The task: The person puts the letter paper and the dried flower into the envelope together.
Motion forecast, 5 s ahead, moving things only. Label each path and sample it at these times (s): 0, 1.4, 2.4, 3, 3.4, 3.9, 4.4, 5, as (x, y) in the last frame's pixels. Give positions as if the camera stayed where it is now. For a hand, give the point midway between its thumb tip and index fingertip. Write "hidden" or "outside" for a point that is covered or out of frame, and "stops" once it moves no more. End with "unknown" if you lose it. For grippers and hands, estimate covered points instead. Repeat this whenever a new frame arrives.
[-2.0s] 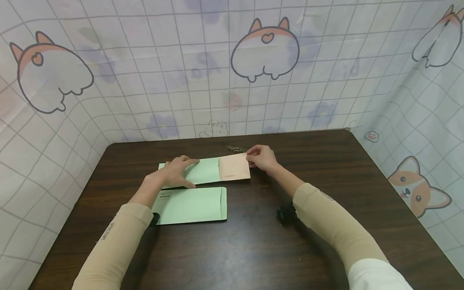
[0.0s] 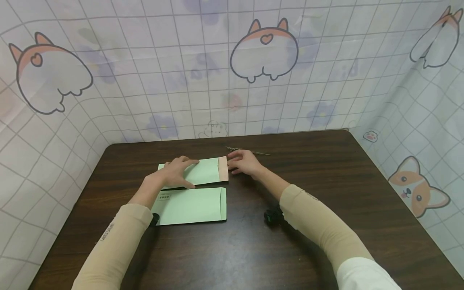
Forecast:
right hand: (228, 159) (223, 161) (226, 165) (242, 166) (253, 162) (263, 155) stops

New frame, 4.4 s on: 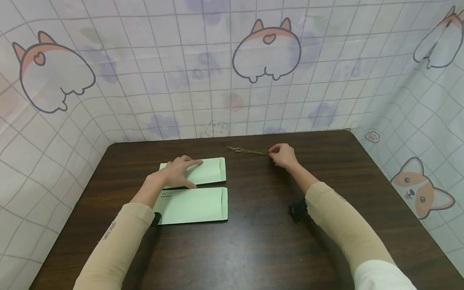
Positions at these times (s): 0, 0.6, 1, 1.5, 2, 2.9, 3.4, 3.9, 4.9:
dried flower sprig: (249, 151) (249, 152) (250, 153) (247, 158) (245, 162) (238, 166) (232, 168) (229, 168) (226, 168)
right hand: (268, 153) (268, 156) (268, 157) (267, 159) (267, 161) (255, 163) (247, 164) (241, 165) (236, 165)

